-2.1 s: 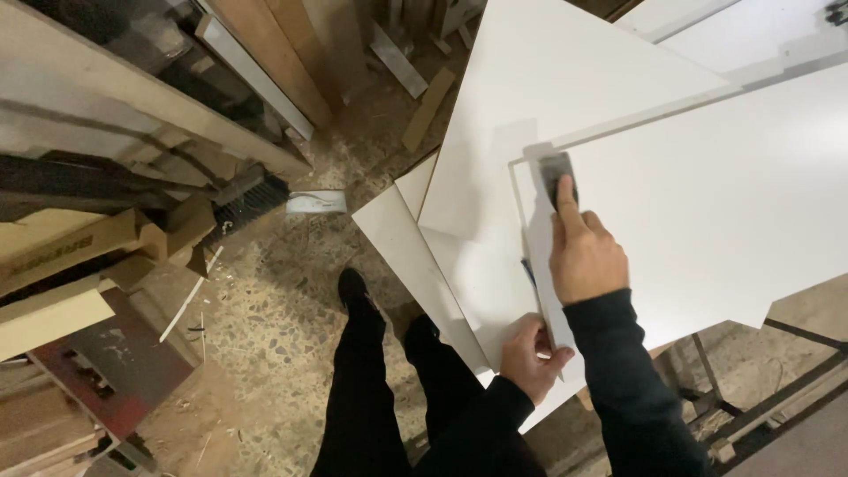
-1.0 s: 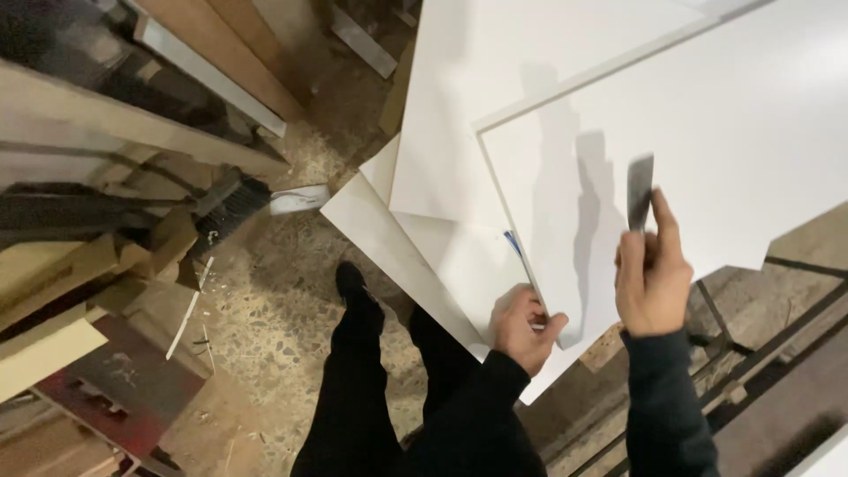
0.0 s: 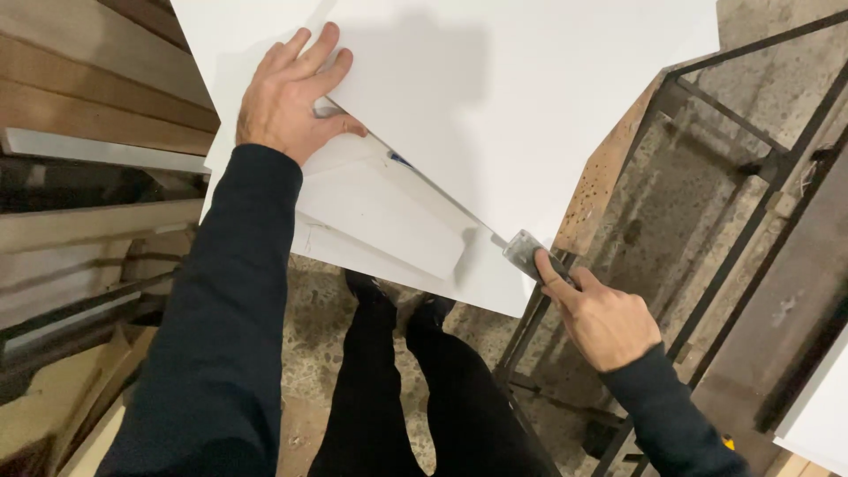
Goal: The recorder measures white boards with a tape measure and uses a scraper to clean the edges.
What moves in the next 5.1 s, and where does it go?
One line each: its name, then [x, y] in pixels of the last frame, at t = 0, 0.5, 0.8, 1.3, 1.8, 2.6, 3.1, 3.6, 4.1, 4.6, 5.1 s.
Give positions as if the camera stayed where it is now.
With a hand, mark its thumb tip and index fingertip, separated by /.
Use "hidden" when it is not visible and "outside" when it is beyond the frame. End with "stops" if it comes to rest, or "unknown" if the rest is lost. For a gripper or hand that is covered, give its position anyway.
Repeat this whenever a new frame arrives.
metal scraper with black handle: [538, 262] [531, 261] [530, 259] [511, 242] [498, 230] [467, 211] [429, 175] [441, 342] [499, 383] [479, 374] [499, 282]
left hand: [362, 136]/[347, 58] [358, 132]/[344, 56] [359, 134]/[345, 54] [357, 132]/[347, 53] [352, 126]/[345, 53] [348, 128]/[344, 53] [340, 117]/[337, 47] [419, 236]/[427, 170] [438, 306]/[445, 271] [430, 289]/[442, 229] [469, 22]/outside
right hand: [554, 294]/[542, 249] [553, 295]/[540, 250] [547, 289]/[536, 243] [526, 274]/[515, 228] [515, 273]/[506, 230] [485, 235]/[464, 193] [441, 209]/[431, 163] [435, 368]/[458, 331] [484, 401]/[513, 376] [467, 388]/[499, 362] [476, 310]/[511, 280]

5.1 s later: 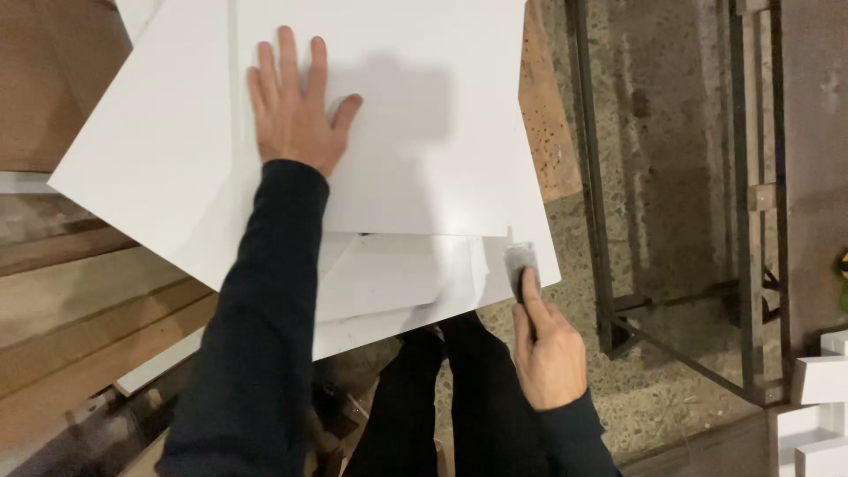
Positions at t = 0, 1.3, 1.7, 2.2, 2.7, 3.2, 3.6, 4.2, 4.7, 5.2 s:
metal scraper with black handle: [522, 276] [519, 251] [521, 224] [523, 214] [525, 135] [523, 200] [524, 196] [520, 178] [529, 110] [528, 28]
right hand: [518, 311]/[531, 268] [515, 272]/[525, 234] [516, 259]/[525, 224] [519, 246]/[528, 211] [519, 162]/[525, 129] [523, 229]/[529, 195] [523, 228]/[531, 190] [515, 209]/[521, 174] [522, 136]/[530, 105] [527, 49]/[533, 27]

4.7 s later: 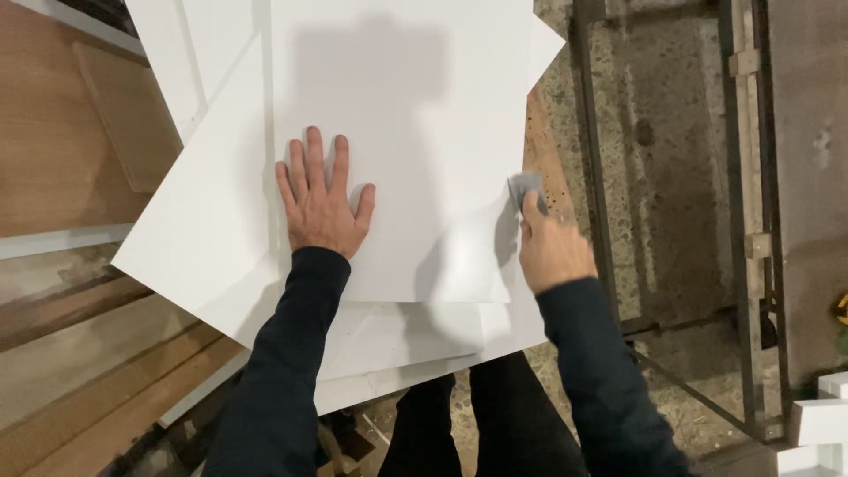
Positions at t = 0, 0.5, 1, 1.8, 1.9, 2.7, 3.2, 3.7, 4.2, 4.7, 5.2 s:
metal scraper with black handle: [530, 199] [528, 128] [538, 139] [593, 191] [600, 240] [528, 114] [531, 101] [535, 58] [535, 71] [543, 56] outside
left hand: [368, 187]/[338, 138] [367, 187]/[338, 139] [368, 186]/[339, 138] [367, 189]/[338, 139] [370, 183]/[340, 134] [402, 53]/outside [401, 51]/outside [403, 53]/outside [404, 56]/outside [405, 56]/outside [405, 50]/outside
right hand: [523, 223]/[531, 193] [527, 149]/[533, 124] [524, 157]/[539, 135] [589, 212]/[612, 177] [597, 260]/[601, 242] [518, 138]/[528, 104] [523, 123]/[530, 93] [526, 71]/[537, 52] [531, 88]/[539, 64] [534, 74]/[544, 47] outside

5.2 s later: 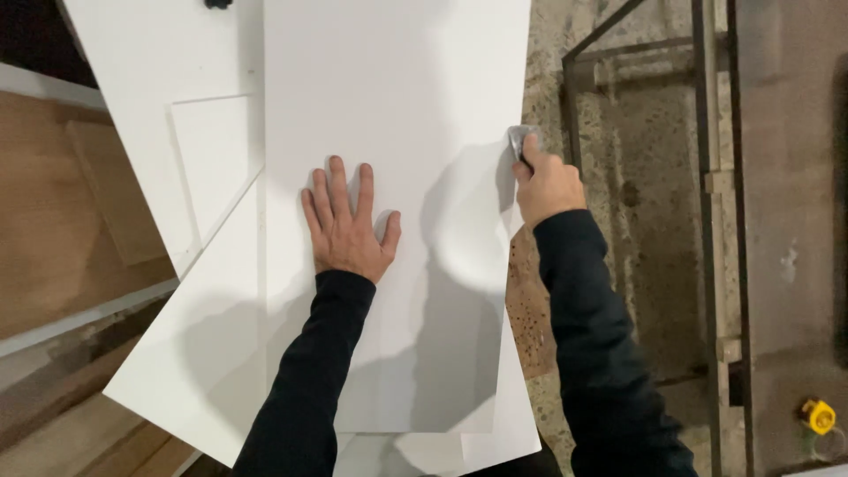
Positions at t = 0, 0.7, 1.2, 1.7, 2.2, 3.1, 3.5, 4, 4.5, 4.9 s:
metal scraper with black handle: [526, 148] [522, 151] [545, 127] outside outside outside outside outside outside outside
left hand: [393, 212]/[362, 163] [393, 212]/[364, 165] [391, 216]/[361, 171] [391, 212]/[359, 167] [372, 135]/[303, 148] [371, 138]/[307, 151] stops
right hand: [515, 169]/[522, 142] [517, 167]/[522, 139] [540, 146]/[551, 110] outside outside outside outside outside outside outside

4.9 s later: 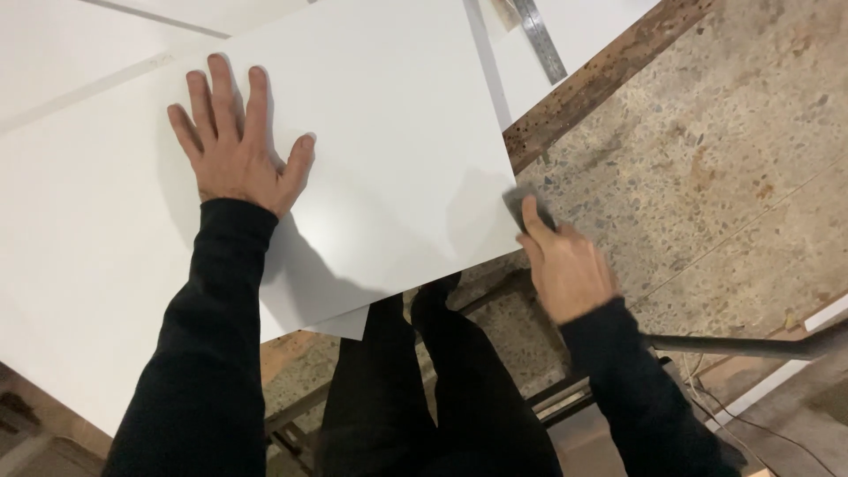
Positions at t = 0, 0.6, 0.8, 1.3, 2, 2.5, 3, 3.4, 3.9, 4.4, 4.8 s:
metal scraper with black handle: [530, 212] [485, 44] [501, 123] [484, 56] [485, 51] [477, 27] outside outside [628, 123] outside outside
left hand: [309, 141]/[254, 76] [308, 146]/[256, 75] [307, 143]/[254, 73] [310, 142]/[258, 73] [308, 139]/[256, 70] [308, 140]/[256, 69] [311, 140]/[260, 74] [306, 138]/[256, 75] [278, 96]/[219, 19] [64, 156]/outside [67, 153]/outside
right hand: [520, 239]/[528, 200] [481, 86]/[492, 46] [496, 148]/[506, 108] [479, 97]/[489, 62] [476, 84]/[489, 47] [465, 50]/[474, 11] [511, 24]/outside outside [610, 141]/[636, 96] outside outside

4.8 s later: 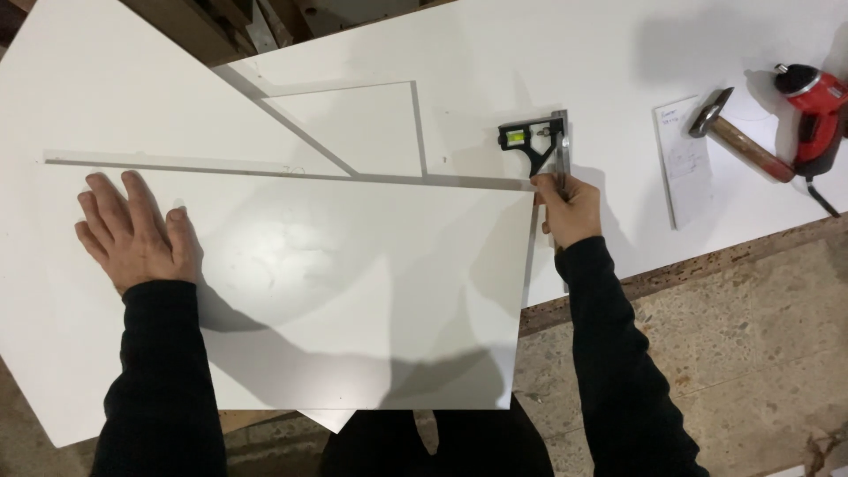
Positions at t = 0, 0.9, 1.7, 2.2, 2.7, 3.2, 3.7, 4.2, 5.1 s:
metal scraper with black handle: [562, 175] [559, 168] [579, 209] [601, 377] [509, 454] outside [522, 383] [317, 419] [28, 389]
left hand: [180, 210]/[127, 175] [183, 208]/[131, 176] [183, 209]/[134, 176] [477, 382]/[481, 332] outside [93, 444]/[27, 441] [111, 386]/[87, 374] [82, 385]/[96, 383] [122, 393]/[111, 377]
right hand: [540, 179]/[532, 187] [540, 180]/[535, 190] [557, 219]/[551, 198] [582, 366]/[594, 352] [491, 444]/[508, 430] outside/[453, 451] [488, 386]/[510, 382] [295, 434]/[319, 384] [53, 413]/[20, 384]

